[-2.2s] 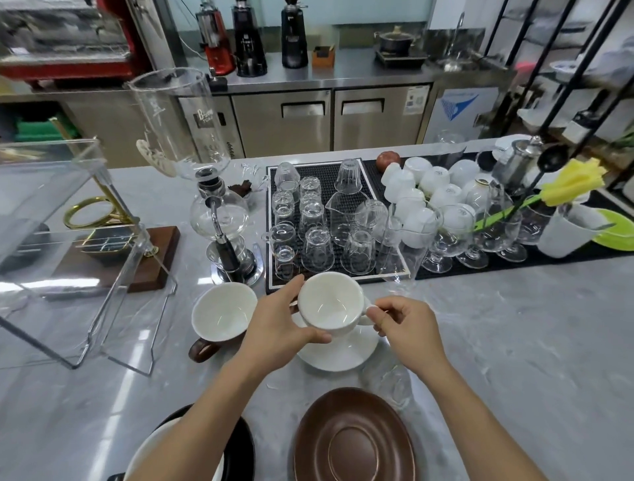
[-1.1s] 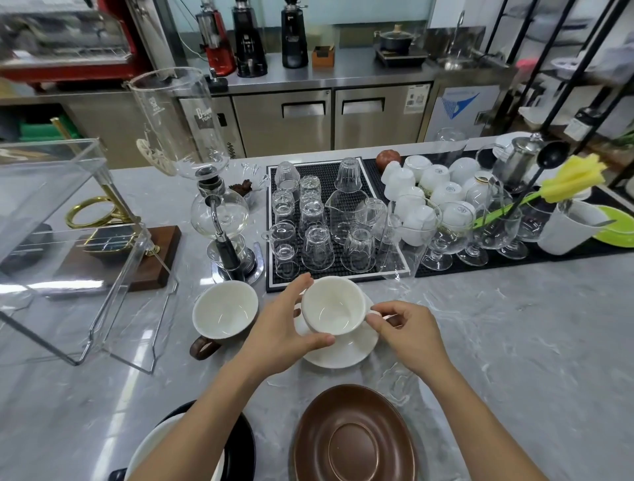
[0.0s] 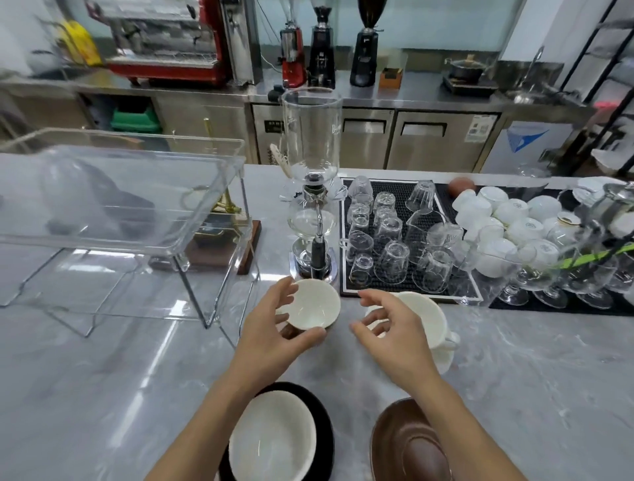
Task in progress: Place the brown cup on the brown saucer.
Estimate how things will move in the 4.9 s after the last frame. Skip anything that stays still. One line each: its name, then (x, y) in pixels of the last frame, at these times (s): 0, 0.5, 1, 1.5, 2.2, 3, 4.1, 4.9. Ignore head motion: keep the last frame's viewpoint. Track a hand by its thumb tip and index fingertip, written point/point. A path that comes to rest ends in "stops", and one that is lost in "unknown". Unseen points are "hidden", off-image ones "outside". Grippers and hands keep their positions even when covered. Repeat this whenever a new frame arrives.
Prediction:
brown cup with white interior: (311, 306) (311, 306) (309, 304) (310, 300) (331, 334) (418, 412) (438, 462) (439, 463)
left hand: (326, 331)/(296, 277) (316, 331)/(283, 282) (314, 340)/(294, 290) (314, 337)/(294, 282) (332, 389)/(315, 307) (389, 399)/(388, 363) (392, 451)/(408, 427) (391, 450)/(405, 427)
right hand: (352, 324)/(355, 295) (320, 328)/(340, 282) (313, 335)/(319, 284) (311, 333)/(326, 286) (318, 385)/(354, 315) (417, 473)/(443, 392) outside/(457, 435) outside/(458, 433)

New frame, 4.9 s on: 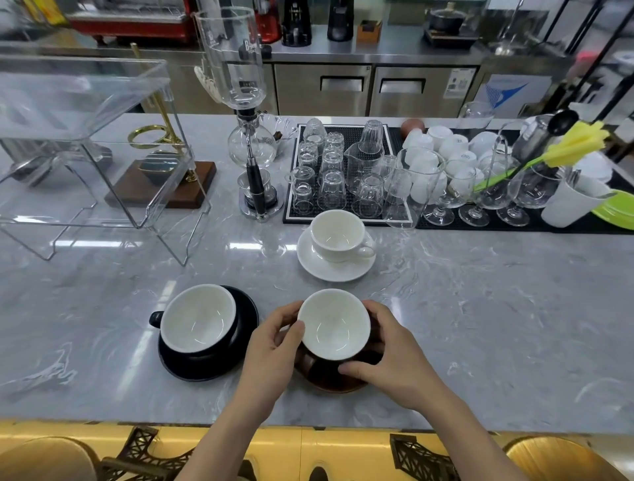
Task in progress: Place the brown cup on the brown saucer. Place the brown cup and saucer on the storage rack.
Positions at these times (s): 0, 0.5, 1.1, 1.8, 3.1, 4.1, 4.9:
brown cup with white interior: (334, 325) (337, 328) (337, 328) (339, 328) (340, 310) (149, 272) outside
brown saucer: (334, 366) (334, 366) (334, 366) (334, 366) (343, 331) (199, 277) (42, 247)
left hand: (299, 321)/(309, 302) (302, 327)/(309, 307) (305, 331)/(306, 312) (300, 340)/(285, 328) (309, 330)/(294, 312) (81, 311)/(73, 273) outside
right hand: (337, 371)/(351, 302) (344, 372)/(348, 304) (347, 372)/(354, 301) (380, 325)/(387, 307) (371, 314)/(374, 306) (195, 275)/(208, 247) outside

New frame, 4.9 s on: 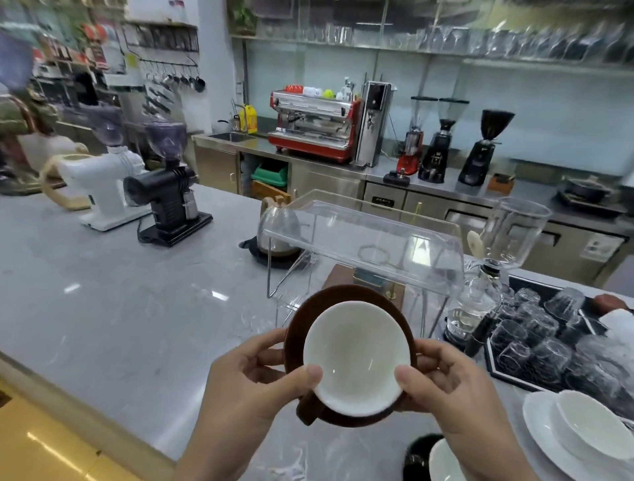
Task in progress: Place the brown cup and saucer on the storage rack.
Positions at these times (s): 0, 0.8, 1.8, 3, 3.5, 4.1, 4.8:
brown cup with white interior: (357, 358) (351, 184) (342, 192) (338, 194) (336, 193) (342, 197) (342, 197)
brown saucer: (350, 355) (346, 217) (339, 211) (335, 213) (333, 211) (338, 214) (338, 214)
left hand: (321, 383)/(301, 328) (315, 192)/(311, 190) (325, 183)/(305, 192) (320, 188)/(305, 186) (317, 180)/(301, 190) (358, 167)/(356, 174) (524, 227)/(523, 198)
right hand: (395, 384)/(397, 348) (385, 195)/(387, 205) (362, 190)/(371, 212) (358, 193)/(367, 211) (361, 187)/(369, 205) (402, 178)/(411, 183) (538, 230)/(555, 209)

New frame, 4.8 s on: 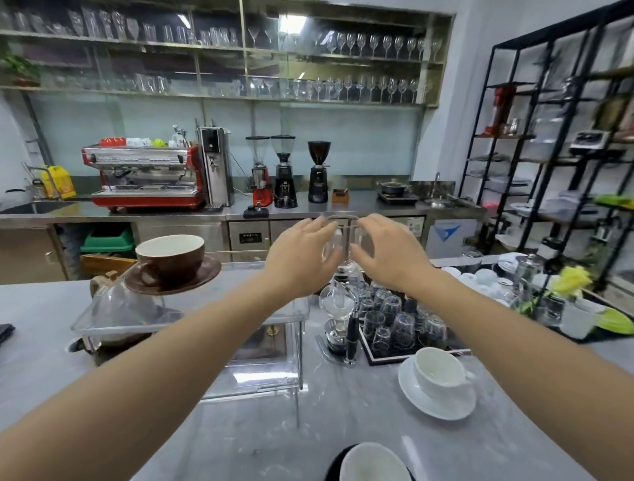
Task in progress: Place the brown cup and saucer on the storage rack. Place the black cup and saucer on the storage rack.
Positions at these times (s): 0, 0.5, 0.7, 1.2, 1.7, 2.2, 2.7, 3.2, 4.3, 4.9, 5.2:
black cup with white interior: (373, 465) (373, 465) (373, 465) (373, 465) (381, 478) (380, 478) outside (389, 468) (325, 333) (243, 248) (245, 251)
black saucer: (337, 469) (337, 469) (337, 469) (337, 469) outside outside outside outside (320, 340) (245, 272) (246, 280)
left hand: (341, 244)/(335, 219) (389, 310)/(382, 274) (384, 359)/(378, 324) (354, 458)/(344, 423) (350, 480)/(328, 471) outside outside (359, 467)/(339, 464) (292, 334)/(278, 320) (216, 253)/(205, 265) (221, 255)/(205, 271)
right hand: (352, 242)/(359, 222) (400, 300)/(410, 271) (401, 342)/(409, 311) (398, 460)/(406, 424) outside/(413, 474) outside outside (417, 470)/(424, 467) (372, 327)/(370, 308) (275, 236)/(280, 244) (270, 238)/(280, 249)

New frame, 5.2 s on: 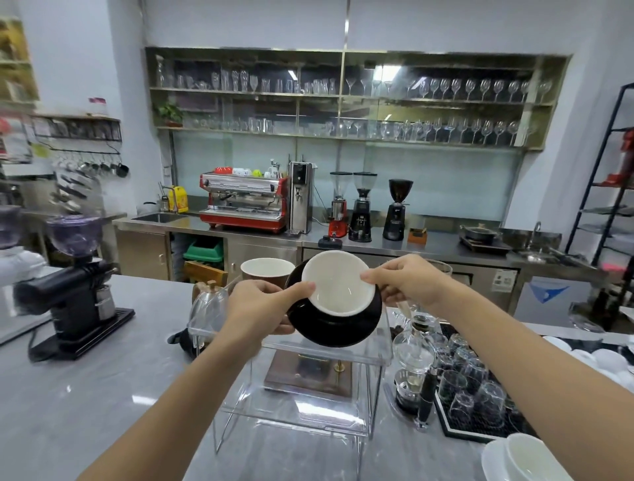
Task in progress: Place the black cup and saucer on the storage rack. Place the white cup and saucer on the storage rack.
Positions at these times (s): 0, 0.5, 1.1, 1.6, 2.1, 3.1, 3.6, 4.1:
black cup with white interior: (338, 285) (339, 293) (341, 303) stops
black saucer: (335, 312) (337, 323) (339, 328) (339, 329) (337, 319) stops
left hand: (313, 284)/(295, 296) (317, 287)/(294, 306) (320, 291)/(303, 311) (323, 286)/(294, 315) (352, 285)/(340, 268) (558, 408)/(512, 337) (585, 473)/(541, 411) (549, 480)/(520, 430)
right hand: (358, 275)/(365, 286) (357, 280)/(372, 293) (362, 290)/(377, 300) (356, 286)/(372, 295) (369, 272)/(377, 267) (549, 405)/(587, 343) (572, 470)/(605, 410) outside/(600, 439)

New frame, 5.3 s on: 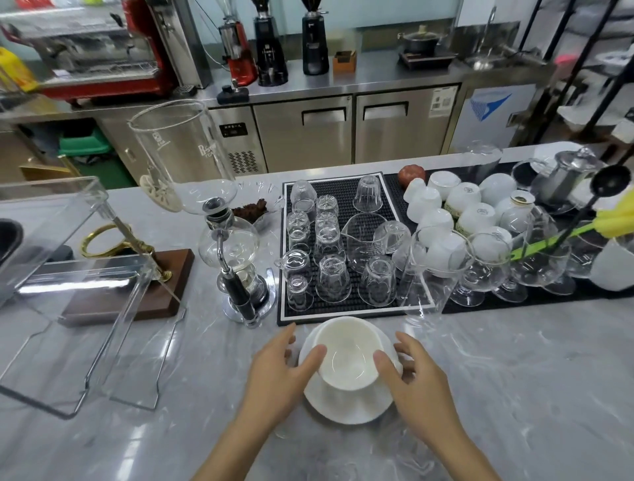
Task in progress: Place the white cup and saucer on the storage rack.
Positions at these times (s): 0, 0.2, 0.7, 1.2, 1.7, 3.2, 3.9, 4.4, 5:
white cup: (348, 353) (348, 353) (348, 354) (348, 354) (343, 372) outside outside outside outside
white saucer: (350, 385) (349, 384) (351, 385) (349, 385) (345, 400) outside outside outside outside
left hand: (327, 348)/(302, 325) (323, 350)/(304, 337) (327, 352)/(317, 357) (326, 358)/(307, 362) (318, 377)/(300, 378) outside outside outside outside
right hand: (375, 355)/(392, 331) (376, 356)/(392, 333) (371, 356)/(380, 358) (370, 357)/(387, 363) (366, 380)/(390, 381) outside outside outside outside

